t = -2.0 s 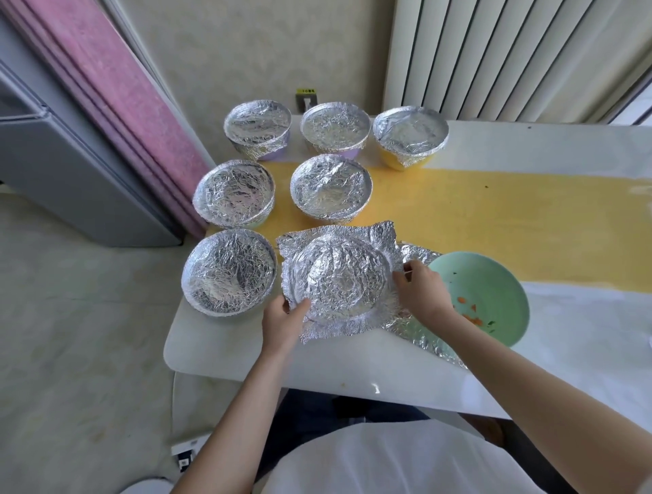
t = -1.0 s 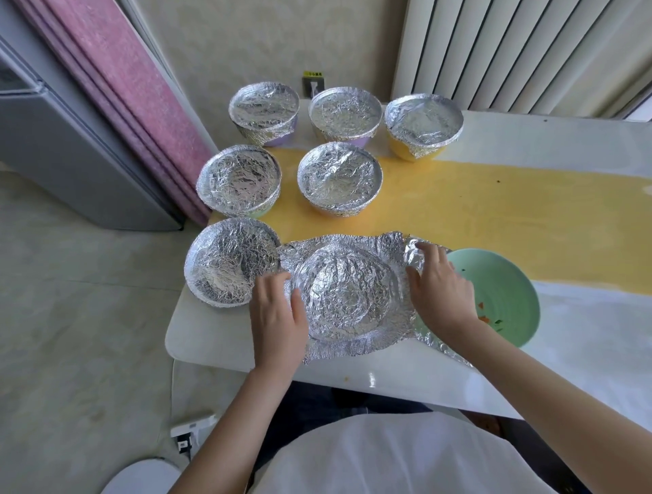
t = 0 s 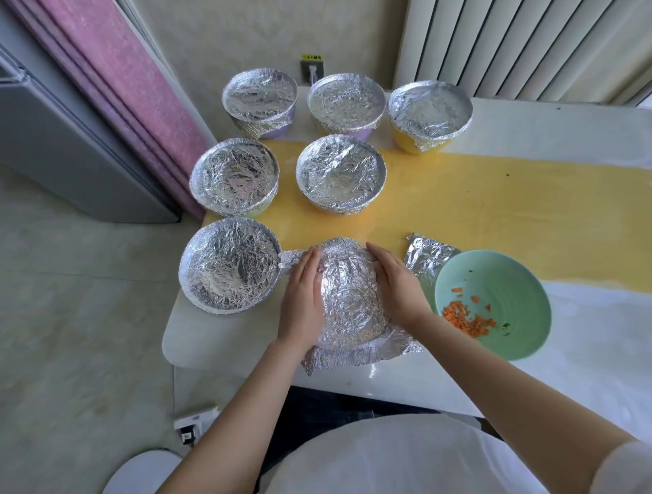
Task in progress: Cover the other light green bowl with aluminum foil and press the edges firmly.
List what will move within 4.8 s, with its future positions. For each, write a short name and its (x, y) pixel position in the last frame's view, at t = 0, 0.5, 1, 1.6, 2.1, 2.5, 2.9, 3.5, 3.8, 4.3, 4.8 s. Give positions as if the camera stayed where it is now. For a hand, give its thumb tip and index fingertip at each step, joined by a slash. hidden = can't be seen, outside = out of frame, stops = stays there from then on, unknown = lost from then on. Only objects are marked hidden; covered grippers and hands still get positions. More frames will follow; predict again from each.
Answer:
left hand: (319, 272)/(318, 245) (305, 272)/(312, 259) (329, 263)/(329, 237) (331, 257)/(335, 241) (321, 257)/(328, 245) (307, 296)/(299, 294) (318, 278)/(314, 262) (306, 277)/(305, 259) (309, 275)/(305, 258) (320, 252)/(324, 241) (319, 254)/(324, 247)
right hand: (374, 261)/(368, 242) (382, 257)/(373, 253) (376, 257)/(374, 238) (360, 253)/(344, 247) (358, 248)/(350, 236) (378, 263)/(376, 237) (379, 271)/(390, 238) (388, 264)/(388, 243) (387, 264)/(388, 244) (362, 246)/(358, 230) (370, 247)/(360, 246)

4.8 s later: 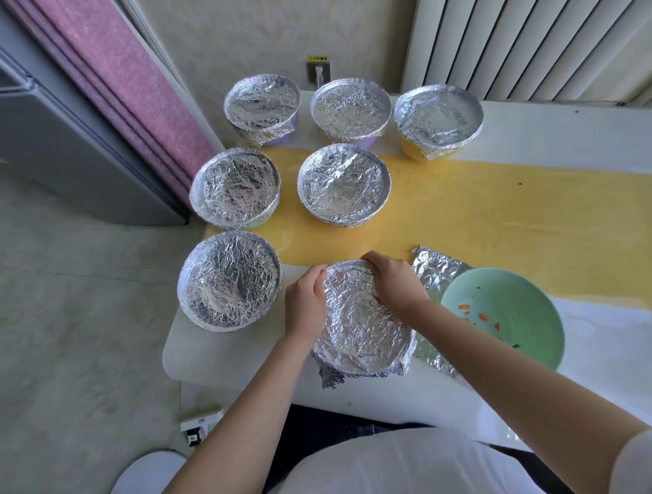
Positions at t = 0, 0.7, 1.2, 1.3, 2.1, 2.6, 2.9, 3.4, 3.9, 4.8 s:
crinkled aluminum foil sheet: (362, 320) (370, 342) (372, 347) (372, 347) (373, 351) (374, 354) (374, 357) (376, 353) (374, 355) (370, 355)
foil-covered bowl: (362, 320) (370, 342) (372, 347) (372, 347) (373, 351) (374, 354) (374, 357) (376, 353) (374, 355) (370, 355)
left hand: (319, 271)/(324, 262) (326, 290)/(330, 290) (330, 293)/(334, 290) (330, 294)/(334, 291) (325, 302)/(327, 299) (328, 303)/(334, 286) (329, 304)/(336, 287) (326, 307)/(331, 292) (325, 301)/(330, 299) (325, 301)/(330, 303)
right hand: (372, 263)/(362, 261) (366, 280)/(354, 277) (362, 280)/(350, 284) (366, 281)/(351, 285) (374, 289)/(357, 292) (364, 289)/(348, 283) (379, 293)/(361, 294) (375, 289)/(361, 290) (362, 291)/(340, 284) (378, 295)/(351, 285)

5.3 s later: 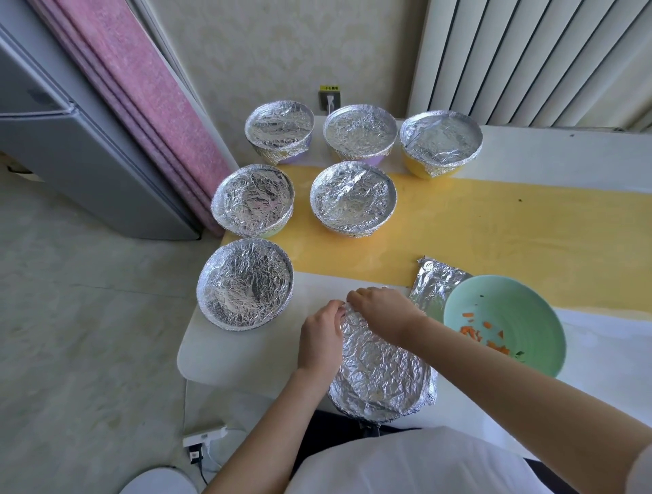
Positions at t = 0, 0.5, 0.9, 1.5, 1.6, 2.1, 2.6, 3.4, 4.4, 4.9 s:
right hand: (366, 302)/(350, 295) (366, 300)/(358, 304) (371, 305)/(350, 298) (373, 302)/(364, 307) (368, 302)/(359, 305) (373, 303)/(352, 297) (372, 300)/(358, 303) (364, 297)/(357, 303) (377, 301)/(357, 296) (378, 303)/(366, 307)

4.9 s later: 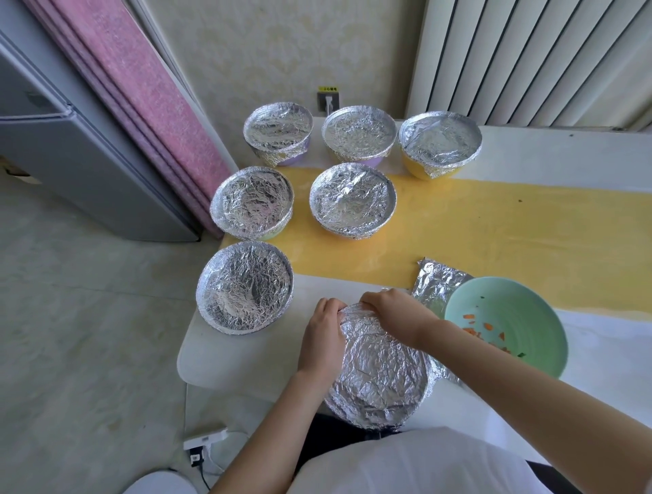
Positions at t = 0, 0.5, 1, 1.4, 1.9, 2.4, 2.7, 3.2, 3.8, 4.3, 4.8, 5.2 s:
right hand: (379, 305)/(367, 309) (359, 301)/(357, 306) (373, 303)/(361, 305) (376, 305)/(359, 303) (370, 301)/(358, 302) (364, 304)/(355, 305) (367, 308)/(357, 311) (375, 304)/(357, 302) (368, 304)/(350, 301) (378, 308)/(349, 296) (382, 306)/(361, 308) (373, 304)/(352, 299)

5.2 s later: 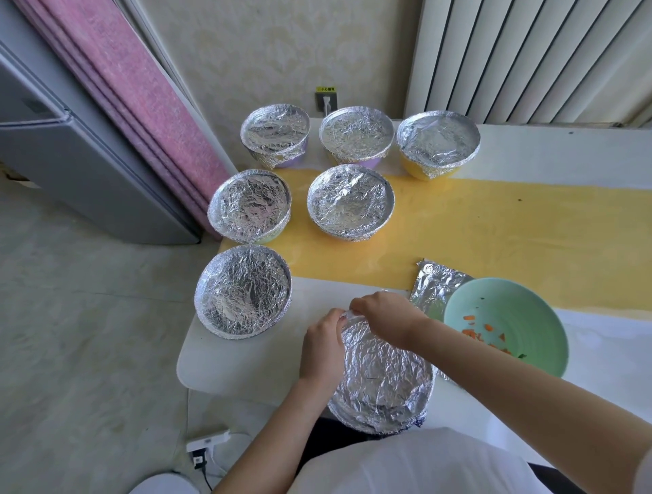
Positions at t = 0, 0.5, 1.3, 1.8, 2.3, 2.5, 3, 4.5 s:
left hand: (340, 313)/(345, 310) (335, 314)/(339, 303) (335, 316)/(341, 306) (335, 317)/(341, 309) (332, 327)/(339, 307) (322, 331)/(322, 301) (338, 314)/(344, 315) (341, 314)/(348, 309)

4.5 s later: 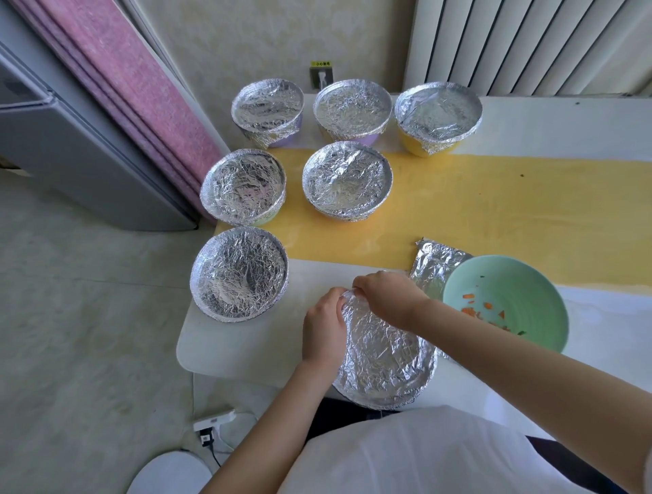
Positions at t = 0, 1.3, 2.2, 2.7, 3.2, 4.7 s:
crinkled aluminum foil sheet: (383, 349) (378, 342) (380, 345) (377, 344) (358, 344) (344, 344)
foil-covered bowl: (383, 349) (378, 342) (380, 345) (377, 344) (358, 344) (344, 344)
left hand: (339, 295)/(345, 290) (330, 296)/(338, 285) (334, 296)/(342, 289) (331, 292)/(335, 283) (311, 295)/(321, 290) (314, 288)/(322, 280)
right hand: (362, 284)/(357, 282) (374, 279)/(357, 275) (357, 284)/(348, 284) (351, 281)/(346, 281) (335, 281)/(330, 282) (348, 283)/(332, 275)

